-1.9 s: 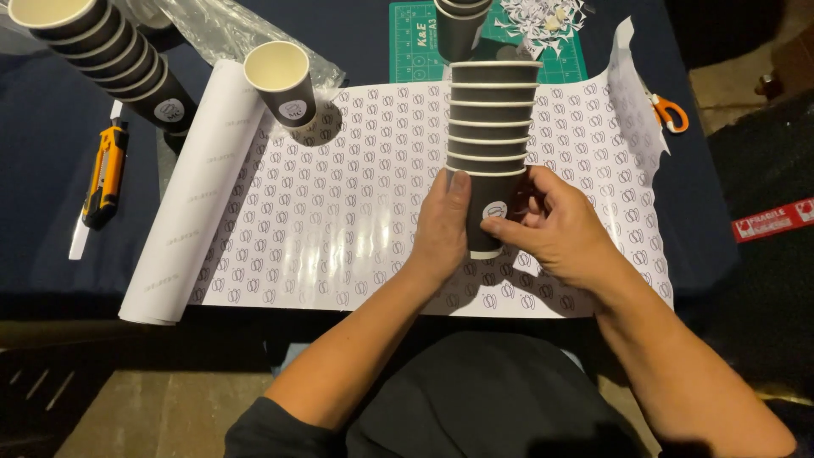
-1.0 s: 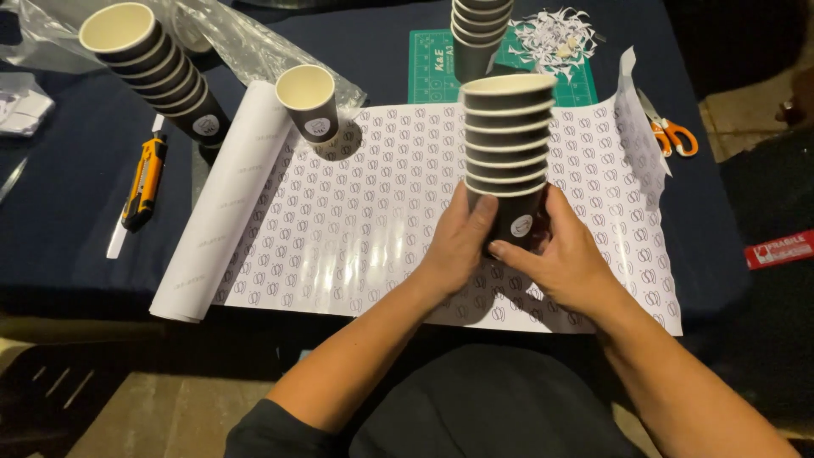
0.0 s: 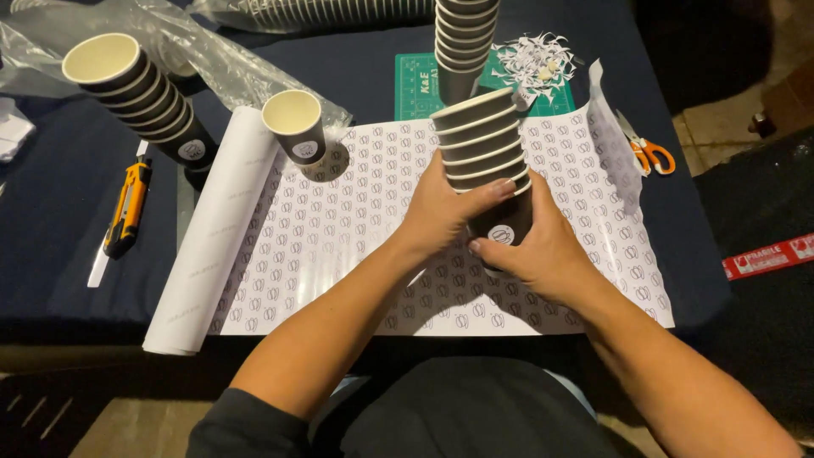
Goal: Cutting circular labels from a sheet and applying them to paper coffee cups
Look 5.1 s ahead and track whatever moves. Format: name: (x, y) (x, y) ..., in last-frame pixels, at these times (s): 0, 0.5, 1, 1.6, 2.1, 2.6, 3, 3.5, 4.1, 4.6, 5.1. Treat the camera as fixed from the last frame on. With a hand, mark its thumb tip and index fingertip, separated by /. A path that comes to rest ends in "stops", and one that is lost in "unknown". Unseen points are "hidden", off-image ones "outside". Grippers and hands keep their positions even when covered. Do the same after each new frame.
stack of black paper cups: (485, 168) (474, 178) (454, 207) (417, 188) (470, 207) (398, 151) (377, 141) stops
black paper cup with round label: (500, 224) (499, 239) (490, 263) (485, 275) (644, 156) (395, 120) (369, 106) (362, 107) stops
black paper cup with square label: hidden hidden hidden (466, 236) hidden hidden hidden (389, 191) stops
square white MC logo label: hidden hidden hidden hidden hidden hidden (526, 93) (507, 145) (475, 236) (468, 253) (469, 265)
left hand: (514, 186)/(483, 148) (512, 202)/(472, 155) (500, 239)/(450, 186) (461, 212)/(415, 176) (496, 256)/(446, 166) (432, 192)/(369, 129) (412, 178)/(355, 125) (373, 216)/(330, 182) (479, 256)/(478, 249) (468, 263)/(468, 258) (469, 272)/(471, 271)
right hand: (464, 246)/(503, 165) (483, 271)/(507, 192) (464, 295)/(494, 207) (476, 292)/(499, 206) (649, 183)/(693, 77) (526, 79)/(521, 72) (524, 105)/(515, 96) (551, 71)/(554, 71) (488, 246)/(494, 236) (478, 271)/(477, 257) (475, 272)/(473, 263)

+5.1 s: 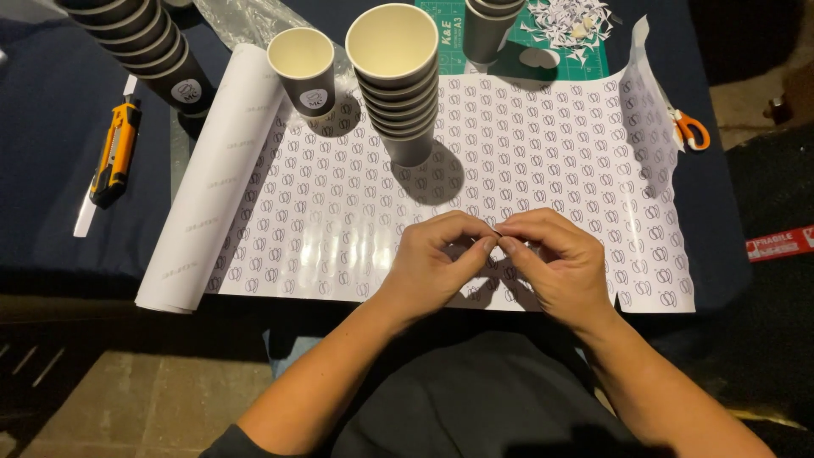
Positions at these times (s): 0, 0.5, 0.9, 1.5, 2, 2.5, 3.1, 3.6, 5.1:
square white MC logo label: (496, 234) (498, 238) (499, 239) (502, 241) (506, 243) (510, 243) (509, 245) (509, 245) (481, 191)
left hand: (496, 241)/(498, 241) (500, 242)/(500, 240) (506, 247)/(506, 244) (500, 253)/(504, 245) (505, 250)/(508, 247) (508, 251)/(511, 249) (509, 252)/(511, 248) (505, 253)/(505, 245) (484, 216)/(485, 212)
right hand: (501, 241)/(500, 231) (503, 244)/(502, 236) (507, 245)/(505, 239) (515, 249)/(508, 246) (512, 251)/(512, 243) (513, 253)/(513, 245) (515, 254)/(515, 250) (514, 255)/(513, 255) (486, 200)/(483, 190)

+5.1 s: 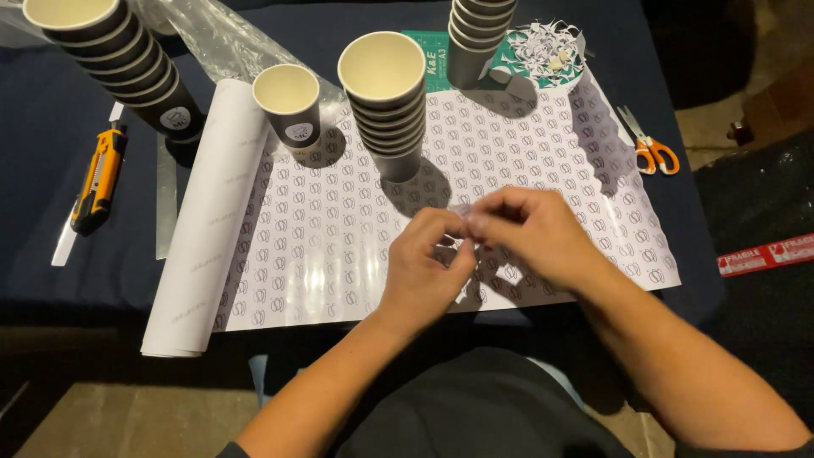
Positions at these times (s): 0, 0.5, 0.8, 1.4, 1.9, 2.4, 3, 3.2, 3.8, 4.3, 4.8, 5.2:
stack of black paper cups: (388, 114) (388, 114) (388, 113) (456, 159) (484, 180) (482, 183) (476, 186) (482, 191) (477, 194) (484, 197) (516, 213) (592, 167)
black paper cup with round label: (382, 70) (382, 70) (383, 70) (466, 66) (494, 105) (494, 109) (488, 113) (498, 118) (493, 119) (500, 125) (553, 167) (659, 105)
black paper cup with square label: (397, 167) (397, 167) (397, 167) (448, 219) (476, 241) (476, 243) (471, 241) (474, 250) (471, 255) (482, 256) (484, 267) (479, 301)
square white MC logo label: (463, 216) (495, 201) (504, 204) (532, 222) (492, 243) (492, 241) (488, 241) (482, 250) (476, 254) (489, 257) (499, 285) (484, 317)
left hand: (467, 241)/(467, 237) (398, 205)/(369, 174) (427, 166)/(364, 113) (419, 175)/(470, 185) (463, 200)/(461, 171) (461, 204)/(460, 174) (509, 254)/(460, 186) (500, 248)/(472, 195) (477, 232)/(477, 195) (500, 257)/(472, 191) (514, 301)/(467, 196) (498, 338)/(477, 242)
right hand: (469, 225)/(465, 215) (510, 207)/(502, 204) (514, 210)/(518, 183) (549, 226)/(548, 218) (504, 242)/(511, 239) (501, 240)/(506, 238) (497, 246)/(524, 208) (506, 221)/(508, 203) (476, 272)/(483, 196) (508, 247)/(494, 191) (486, 247)/(502, 188) (607, 182)/(540, 152)

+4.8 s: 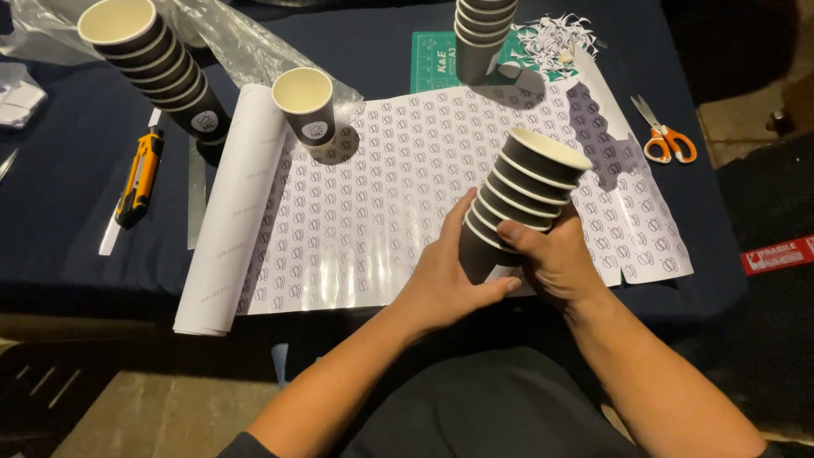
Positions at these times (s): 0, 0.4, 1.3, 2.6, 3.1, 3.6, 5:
stack of black paper cups: (521, 204) (593, 155) (467, 170) (412, 95) stops
black paper cup with round label: (547, 153) (646, 87) hidden hidden hidden hidden hidden
black paper cup with square label: (490, 256) (483, 288) (476, 127) (407, 53) stops
square white MC logo label: (504, 274) (488, 303) hidden hidden hidden hidden hidden
left hand: (516, 286)/(472, 187) (500, 321)/(483, 232) (501, 192)/(455, 107) (576, 169)/(576, 159) (663, 147)/(653, 142) (663, 142)/(651, 157) (640, 164)/(623, 179)
right hand: (491, 237)/(509, 180) (604, 167)/(541, 142) (510, 249)/(535, 178) (693, 104)/(690, 110) (678, 134)/(683, 137) (663, 140)/(661, 145) (652, 159)/(644, 165)

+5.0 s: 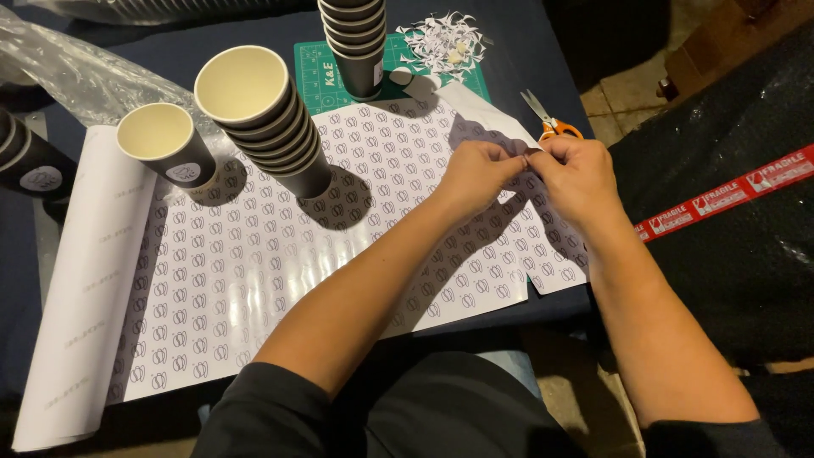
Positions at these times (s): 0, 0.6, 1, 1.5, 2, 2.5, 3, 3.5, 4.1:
stack of black paper cups: (270, 127) (270, 127) (270, 127) (270, 127) (270, 127) (270, 127) (287, 121) (316, 176) (377, 192)
black paper cup with square label: (243, 88) (243, 88) (243, 88) (243, 88) (243, 88) (243, 88) (266, 60) (285, 79) (362, 101)
round white logo sticker: (527, 158) (525, 157) (525, 151) (502, 181) (474, 218) (486, 202) (467, 227) (468, 229) (414, 263)
partly rolled sheet of printed labels: (324, 229) (325, 230) (325, 229) (326, 230) (293, 252) (311, 248) stops
left hand: (525, 165)/(514, 180) (516, 162)/(521, 170) (516, 163)/(517, 166) (503, 184)/(493, 188) (447, 224)/(437, 245) (348, 221)/(308, 210) (333, 181)/(293, 154) (312, 217)/(364, 212) (355, 233)/(396, 219)
right hand: (537, 157)/(531, 164) (531, 156)/(528, 163) (535, 149)/(535, 156) (541, 176)/(543, 186) (478, 214)/(484, 232) (497, 204)/(493, 210) (475, 243)/(476, 242) (484, 242)/(484, 236) (432, 268)/(431, 269)

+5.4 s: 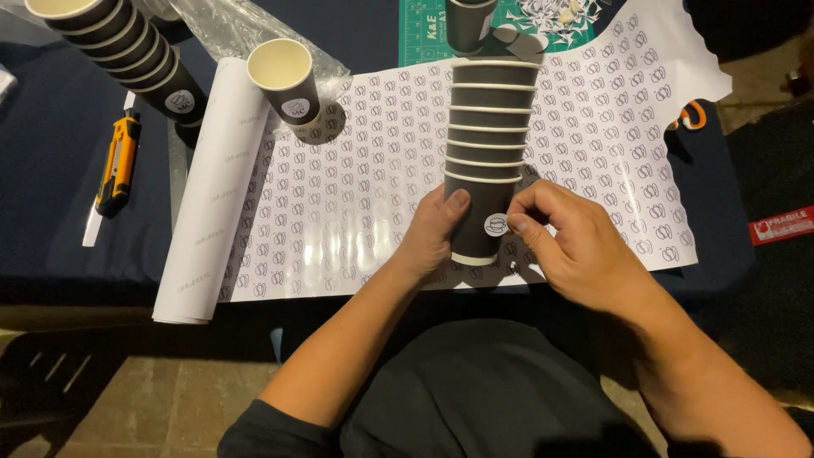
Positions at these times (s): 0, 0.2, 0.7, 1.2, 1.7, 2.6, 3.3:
stack of black paper cups: (486, 158) (486, 158) (490, 159) (491, 159) (487, 159) (477, 155) (533, 172)
black paper cup with square label: (495, 74) (492, 75) (497, 77) (498, 79) (493, 77) (479, 68) (565, 99)
round white logo sticker: (496, 225) (496, 226) (496, 224) (497, 221) (490, 222) (483, 212) hidden
left hand: (473, 182)/(487, 199) (475, 186)/(485, 197) (490, 192)/(491, 191) (492, 193)/(493, 192) (484, 189)/(490, 191) (472, 178)/(490, 187) (524, 246)/(516, 192)
right hand: (514, 211)/(515, 221) (514, 213)/(514, 220) (513, 214)/(519, 219) (514, 216)/(516, 218) (500, 217)/(530, 200) (501, 190)/(519, 202) (519, 187)/(536, 129)

